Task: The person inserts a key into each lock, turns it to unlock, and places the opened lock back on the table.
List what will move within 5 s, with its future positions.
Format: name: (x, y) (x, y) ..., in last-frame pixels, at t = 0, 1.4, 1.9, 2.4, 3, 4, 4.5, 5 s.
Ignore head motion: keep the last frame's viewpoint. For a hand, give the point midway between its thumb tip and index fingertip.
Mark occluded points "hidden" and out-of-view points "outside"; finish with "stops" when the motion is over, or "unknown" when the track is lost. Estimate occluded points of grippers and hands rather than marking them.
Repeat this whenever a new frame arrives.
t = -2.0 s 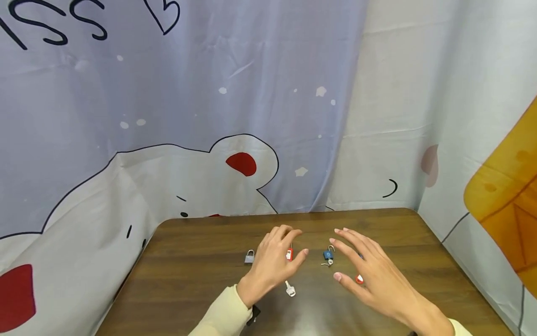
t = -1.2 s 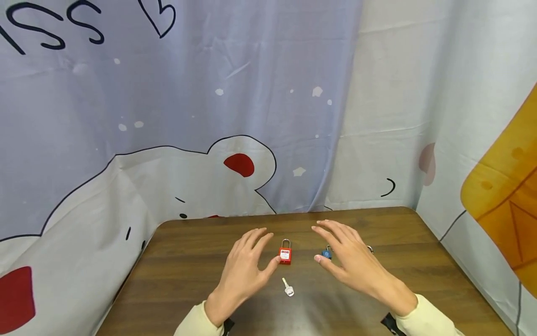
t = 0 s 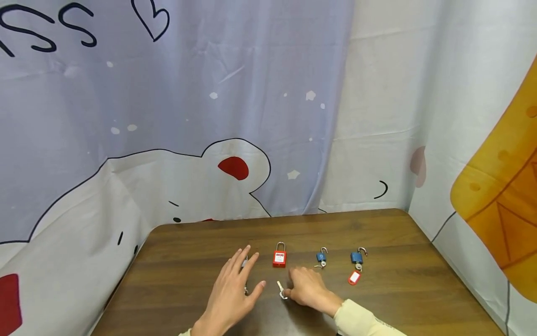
left hand: (260, 265) (258, 271) (258, 272) (257, 273) (257, 274) (257, 276) stops
right hand: (285, 287) (283, 293) (281, 289) (283, 292) (284, 293) (282, 290) (286, 298) (288, 296)

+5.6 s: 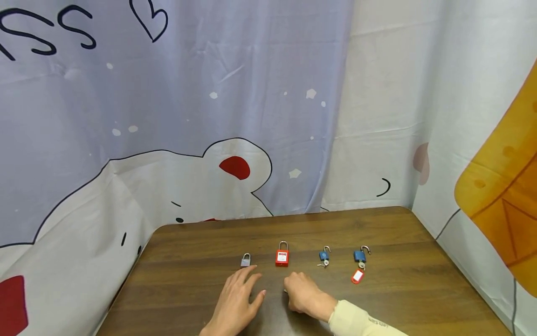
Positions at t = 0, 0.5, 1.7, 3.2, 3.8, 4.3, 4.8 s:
single silver key: (287, 292) (287, 291) (306, 257) (293, 254) (296, 259) (307, 251) (320, 247)
left hand: (261, 281) (261, 282) (266, 263) (285, 253) (287, 255) (282, 242) (278, 232)
right hand: (290, 294) (292, 288) (309, 257) (296, 248) (300, 262) (310, 256) (323, 254)

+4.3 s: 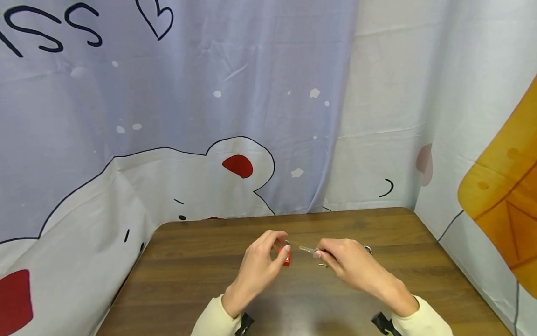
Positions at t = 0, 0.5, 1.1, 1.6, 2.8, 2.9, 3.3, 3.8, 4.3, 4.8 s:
red padlock: (287, 258) (287, 258) (287, 258) (287, 257) (286, 261) (285, 261) (283, 260) (287, 242) (287, 232) (284, 224)
single silver key: (310, 250) (323, 246) (328, 248) (328, 250) (328, 253) (328, 252) (327, 252) (326, 246) (318, 247) (306, 244)
left hand: (285, 240) (280, 231) (284, 249) (284, 250) (282, 253) (282, 253) (280, 254) (283, 238) (282, 228) (277, 222)
right hand: (313, 255) (325, 253) (331, 256) (331, 257) (330, 260) (331, 259) (330, 258) (328, 253) (321, 253) (310, 251)

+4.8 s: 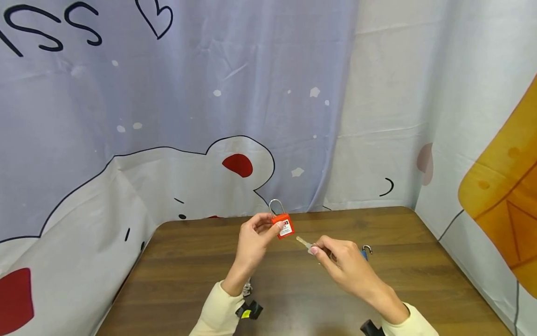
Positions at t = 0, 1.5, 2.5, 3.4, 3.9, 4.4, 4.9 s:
red padlock: (283, 224) (274, 230) (283, 237) (287, 243) (289, 245) (294, 252) (300, 268)
single silver key: (305, 244) (292, 247) (295, 251) (297, 258) (299, 262) (300, 272) (300, 284)
left hand: (277, 221) (267, 226) (276, 233) (281, 237) (281, 239) (290, 248) (296, 261)
right hand: (309, 251) (293, 256) (296, 258) (297, 258) (300, 256) (309, 236) (296, 247)

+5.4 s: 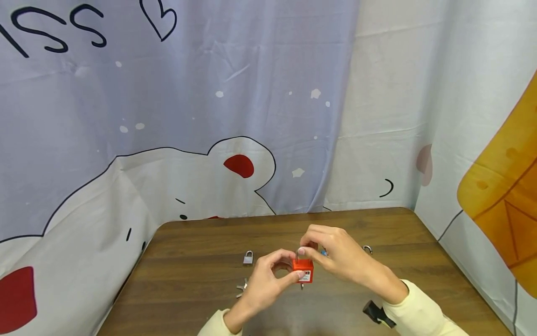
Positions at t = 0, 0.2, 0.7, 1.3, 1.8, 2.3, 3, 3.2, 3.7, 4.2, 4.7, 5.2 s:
red padlock: (303, 270) (304, 270) (304, 271) (304, 272) (299, 261) (293, 251) (290, 255) stops
single silver key: (302, 286) (302, 288) (304, 286) (305, 288) (300, 278) (294, 268) stops
left hand: (299, 264) (299, 266) (300, 267) (301, 267) (294, 256) (289, 247) (286, 251) (287, 251) (286, 252) (284, 253) (279, 248) (280, 245)
right hand: (298, 250) (299, 247) (297, 252) (294, 247) (306, 244) (314, 266) (313, 289) (313, 291) (314, 294) (313, 295) (311, 294) (310, 283)

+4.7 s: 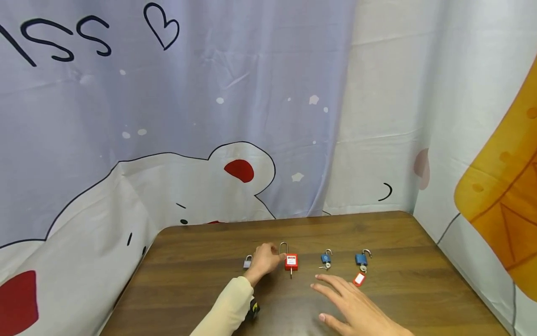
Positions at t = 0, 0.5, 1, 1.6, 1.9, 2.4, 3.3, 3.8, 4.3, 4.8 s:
left hand: (278, 251) (279, 248) (280, 247) (265, 250) (255, 250) (242, 249) (236, 248) stops
right hand: (310, 297) (310, 285) (305, 270) (292, 255) (283, 251) (258, 262) (248, 284) (248, 287) (247, 285) (245, 281)

